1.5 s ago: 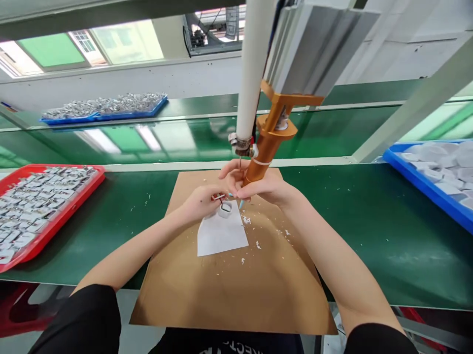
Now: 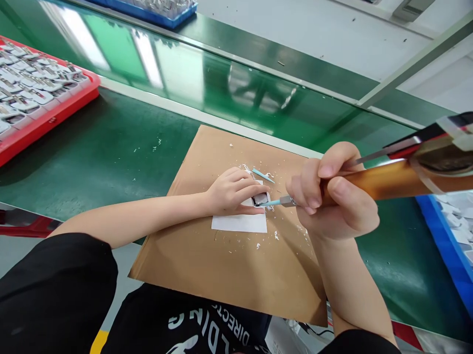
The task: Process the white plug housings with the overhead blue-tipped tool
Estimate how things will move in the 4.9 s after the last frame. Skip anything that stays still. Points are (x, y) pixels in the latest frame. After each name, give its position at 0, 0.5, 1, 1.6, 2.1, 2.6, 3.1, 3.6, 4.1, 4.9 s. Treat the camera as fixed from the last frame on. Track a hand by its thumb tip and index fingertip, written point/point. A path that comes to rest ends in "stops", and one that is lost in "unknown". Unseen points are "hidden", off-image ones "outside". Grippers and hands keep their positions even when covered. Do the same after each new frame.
orange glue dispenser with blue tip: (406, 175) (398, 175) (394, 174) (393, 175) (393, 176) (392, 172) (393, 169) (392, 169) (394, 168) (450, 159)
left hand: (267, 211)/(267, 191) (272, 211)/(266, 190) (271, 211)/(267, 190) (271, 209)/(269, 188) (265, 204)/(271, 189) (268, 205)/(270, 189) (265, 201)/(270, 187) (264, 200)/(271, 188) (264, 201)/(272, 187) (252, 160)/(251, 140)
right hand: (327, 172)/(328, 176) (325, 175)/(338, 169) (322, 175)/(339, 171) (323, 172)/(335, 174) (326, 170)/(339, 171) (322, 163)/(338, 171) (325, 162)/(339, 174) (325, 162)/(339, 172) (324, 159)/(337, 167) (326, 162)/(331, 170)

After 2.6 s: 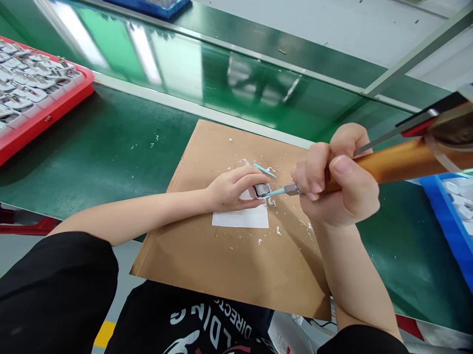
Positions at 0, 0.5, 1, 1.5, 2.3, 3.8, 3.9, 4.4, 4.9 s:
orange glue dispenser with blue tip: (406, 160) (406, 157) (405, 157) (408, 156) outside outside (472, 160) (460, 134) (471, 148)
white plug housing with wires: hidden hidden hidden hidden (268, 147) outside stops
left hand: (269, 200)/(271, 184) (265, 196)/(271, 181) (265, 195)/(271, 183) (265, 196)/(272, 182) (252, 154)/(250, 134) (220, 185)/(232, 171) (218, 188)/(232, 170) (215, 189)/(230, 169) (213, 179)/(225, 174)
right hand: (326, 153)/(343, 162) (329, 152)/(345, 165) (329, 152)/(345, 163) (328, 149)/(343, 157) (331, 152)/(336, 161) (355, 162)/(366, 148) (348, 162)/(359, 147) (326, 151)/(339, 132) (332, 169)/(344, 153)

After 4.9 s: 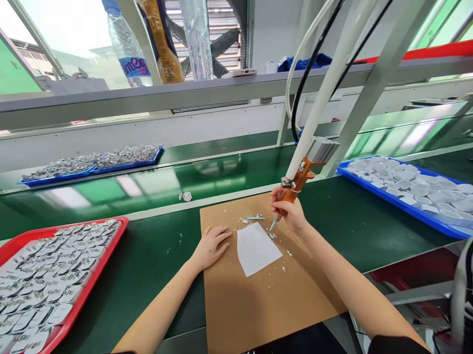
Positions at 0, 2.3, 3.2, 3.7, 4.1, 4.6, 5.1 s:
orange glue dispenser with blue tip: (297, 181) (298, 189) (294, 183) (281, 178) (285, 186) stops
white plug housing with wires: hidden hidden (259, 220) (249, 218) (250, 222) (254, 224) (254, 223)
left hand: (228, 242)/(233, 235) (262, 203)/(262, 197) (249, 232)/(250, 222) (245, 230)/(248, 217) (250, 232)/(252, 220) (254, 233)/(255, 221) (261, 231)/(255, 221)
right hand: (274, 203)/(274, 196) (285, 211)/(286, 208) (270, 206)/(276, 203) (258, 200)/(262, 196) (261, 204)/(267, 202) (260, 203)/(267, 200) (262, 204)/(268, 198)

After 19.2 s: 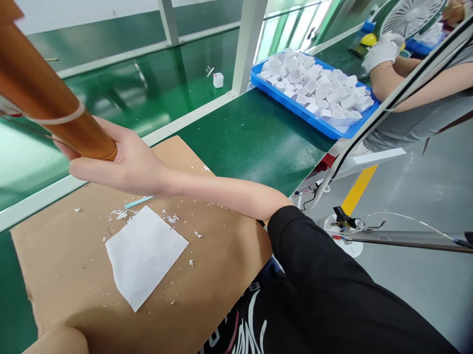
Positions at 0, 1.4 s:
white plug housing with wires: (218, 80) (226, 64)

